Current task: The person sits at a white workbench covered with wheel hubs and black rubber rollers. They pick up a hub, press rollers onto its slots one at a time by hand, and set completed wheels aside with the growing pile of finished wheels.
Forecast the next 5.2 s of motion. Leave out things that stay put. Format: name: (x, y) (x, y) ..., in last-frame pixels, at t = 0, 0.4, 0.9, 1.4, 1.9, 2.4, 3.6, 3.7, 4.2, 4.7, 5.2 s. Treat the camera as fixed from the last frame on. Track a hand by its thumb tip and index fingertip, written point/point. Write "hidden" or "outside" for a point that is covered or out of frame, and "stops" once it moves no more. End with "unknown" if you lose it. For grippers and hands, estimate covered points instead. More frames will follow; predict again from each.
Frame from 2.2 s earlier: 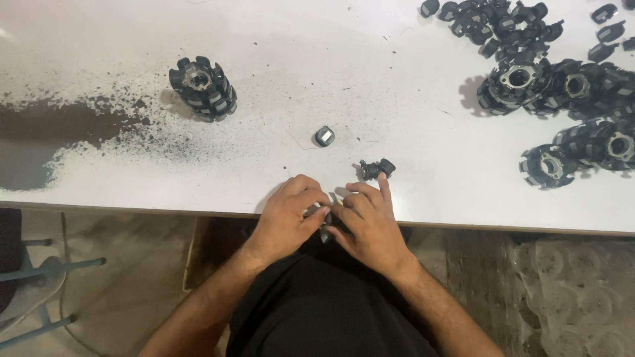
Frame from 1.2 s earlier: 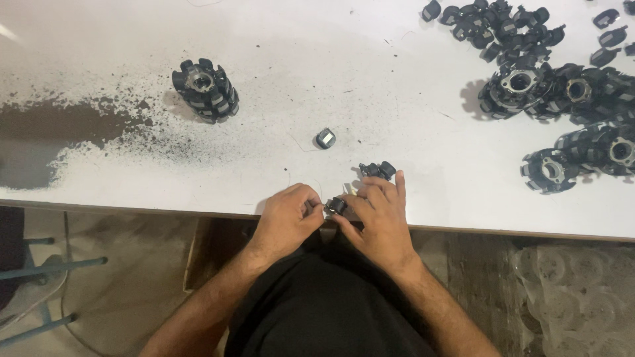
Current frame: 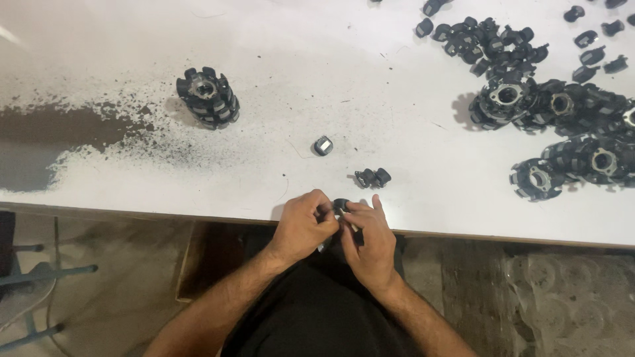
small black plastic bobbin: (339, 207) (340, 208) (365, 197) hidden hidden hidden (367, 194) stops
small black plastic bobbin: (322, 146) (322, 146) (328, 166) (322, 204) (338, 210) (331, 206) stops
small blade with taped handle: (345, 218) (346, 219) (358, 211) (333, 182) (348, 195) (344, 194) (339, 230) (340, 230) (338, 232) (339, 211) (340, 192)
left hand: (332, 215)/(327, 214) (333, 216)/(327, 217) (326, 176)/(323, 162) (308, 207)/(321, 198) (326, 217)/(332, 203) (318, 217)/(319, 210) (325, 218)/(325, 212) (323, 216)/(321, 210) (318, 218)/(319, 213) (313, 209)/(311, 196) (326, 205)/(324, 200)
right hand: (344, 222)/(348, 215) (345, 226)/(347, 219) (362, 226)/(355, 215) (328, 216)/(329, 188) (333, 223)/(345, 206) (329, 218)/(341, 203) (333, 228)/(335, 221) (334, 228)/(336, 221) (331, 226)/(333, 225) (342, 221)/(336, 217) (330, 222)/(336, 201)

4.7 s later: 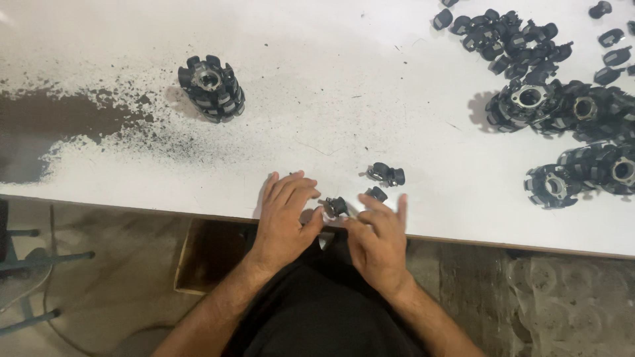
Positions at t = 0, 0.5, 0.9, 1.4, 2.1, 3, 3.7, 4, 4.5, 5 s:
small black plastic bobbin: (335, 207) (337, 211) (337, 211) (336, 215) (338, 210) (364, 197) hidden hidden hidden hidden
small blade with taped handle: (347, 213) (348, 193) (349, 196) (346, 198) (344, 230) (424, 214) (446, 195) (396, 182) (400, 186) (411, 193)
black slotted hub with metal center: (206, 77) (206, 77) (206, 77) (206, 77) (206, 77) (206, 77) (206, 77) (206, 77) (245, 153) (315, 193)
black slotted hub with metal center: (214, 101) (214, 101) (214, 101) (214, 101) (214, 101) (214, 101) (214, 101) (214, 101) (248, 171) (255, 169)
black slotted hub with metal center: (221, 113) (221, 113) (221, 113) (221, 113) (221, 113) (221, 113) (221, 113) (221, 113) (251, 180) (255, 192)
left hand: (320, 210)/(318, 197) (334, 207)/(332, 202) (323, 214)/(323, 210) (324, 214)/(321, 208) (328, 217)/(323, 215) (354, 212)/(351, 188) (360, 237)/(366, 181) (136, 27)/(132, 13) (265, 180)/(222, 110) (337, 216)/(328, 144)
right hand: (350, 223)/(344, 220) (336, 223)/(344, 202) (335, 224)/(346, 205) (336, 230)/(344, 209) (341, 236)/(346, 230) (423, 219)/(438, 218) (448, 200)/(448, 198) (400, 189)/(399, 187) (403, 194)/(402, 192) (413, 202)/(424, 195)

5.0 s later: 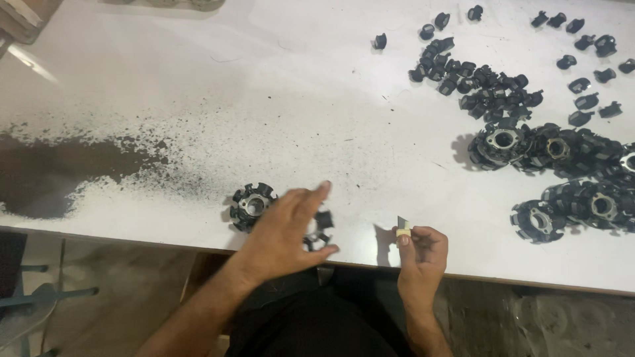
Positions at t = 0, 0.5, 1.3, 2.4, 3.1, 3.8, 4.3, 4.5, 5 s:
small blade with taped handle: (403, 229) (384, 247) (362, 257) (366, 257) (366, 259) (370, 242) stops
black slotted hub with metal center: (312, 229) (339, 241) (341, 244) (340, 241) (341, 240) (345, 244) (340, 244) stops
left hand: (332, 251)/(322, 183) (345, 251)/(345, 236) (347, 252)/(345, 244) (343, 243)/(339, 239) (344, 242)/(340, 238) (339, 243)/(332, 228) (339, 237)/(336, 223) (338, 234)/(340, 226) (338, 239)/(340, 229)
right hand: (405, 238)/(415, 231) (386, 256)/(399, 244) (355, 252)/(359, 247) (356, 252)/(360, 244) (355, 252)/(359, 243) (367, 245)/(375, 238) (359, 243)/(366, 236) stops

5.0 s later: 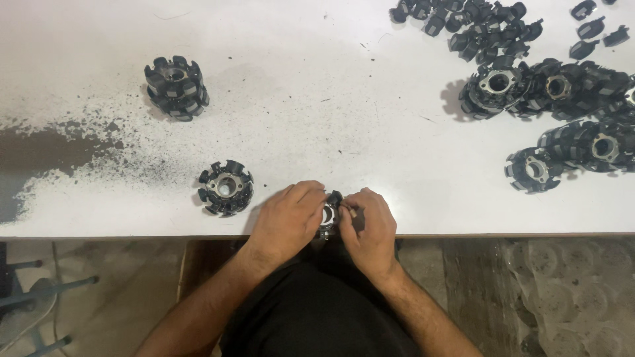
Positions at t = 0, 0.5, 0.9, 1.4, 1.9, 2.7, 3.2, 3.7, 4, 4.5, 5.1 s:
small blade with taped handle: (351, 210) (345, 223) (344, 225) (340, 227) (364, 235) (339, 237) (393, 192) (349, 228) stops
black slotted hub with metal center: (324, 214) (327, 215) (328, 215) (327, 216) (329, 218) (331, 214) (386, 163) (398, 156) stops
black slotted hub with metal center: (225, 186) (225, 186) (225, 186) (225, 186) (225, 186) (225, 186) (311, 214) (323, 217) stops
left hand: (322, 209)/(323, 198) (321, 205)/(318, 198) (316, 213)/(315, 202) (319, 215)/(317, 206) (322, 220)/(299, 196) (302, 198)/(283, 166) (320, 243)/(314, 179) (329, 223)/(323, 208) (323, 219)/(319, 210) stops
right hand: (343, 207)/(348, 203) (338, 226)/(342, 218) (337, 225)/(340, 217) (333, 224)/(334, 217) (366, 238)/(371, 238) (339, 242)/(342, 240) (393, 199)/(402, 191) (343, 227)/(348, 217) (340, 229)/(342, 218) stops

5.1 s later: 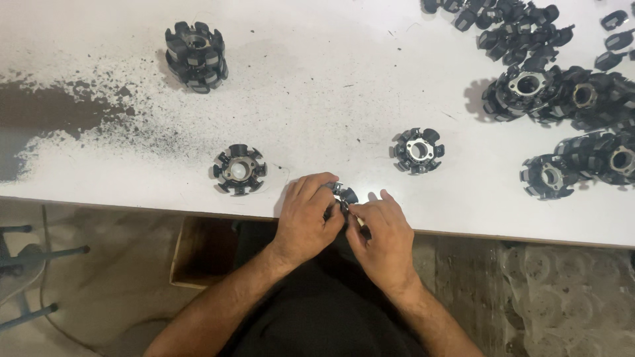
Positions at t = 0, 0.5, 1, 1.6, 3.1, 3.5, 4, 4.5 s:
small blade with taped handle: (358, 220) (364, 211) (363, 211) (359, 216) (358, 220) (353, 222) (348, 222) (346, 224)
left hand: (338, 205)/(334, 199) (333, 199)/(329, 186) (325, 201)/(328, 191) (325, 202)/(329, 193) (335, 216)/(335, 203) (329, 205)/(329, 192) (325, 212)/(325, 204) (327, 213)/(327, 202)

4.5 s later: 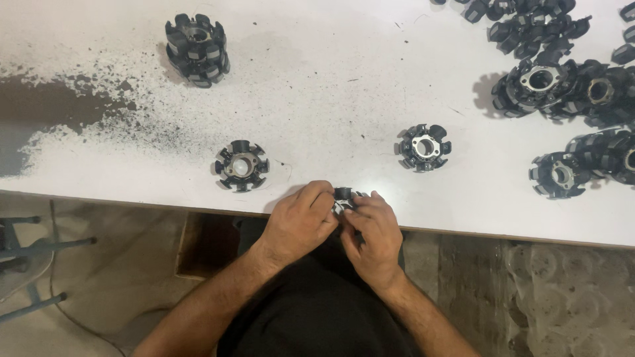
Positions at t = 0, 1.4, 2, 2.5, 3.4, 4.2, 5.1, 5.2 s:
small blade with taped handle: (349, 222) (336, 195) (332, 203) (332, 202) (336, 193) (329, 202) stops
black slotted hub with metal center: (340, 207) (427, 172) stops
black slotted hub with metal center: (241, 166) (302, 190) (305, 189) (308, 188) (304, 188) (311, 195) stops
left hand: (330, 210)/(330, 199) (305, 213)/(302, 191) (309, 194)/(307, 183) (307, 188)/(305, 180) (303, 185)/(299, 165) (303, 184)/(301, 173) (306, 193)/(303, 180) (307, 194)/(304, 183)
right hand: (344, 220)/(347, 214) (329, 197)/(333, 185) (324, 203)/(327, 192) (324, 200)/(328, 189) (328, 190)/(333, 181) (322, 202)/(323, 193) stops

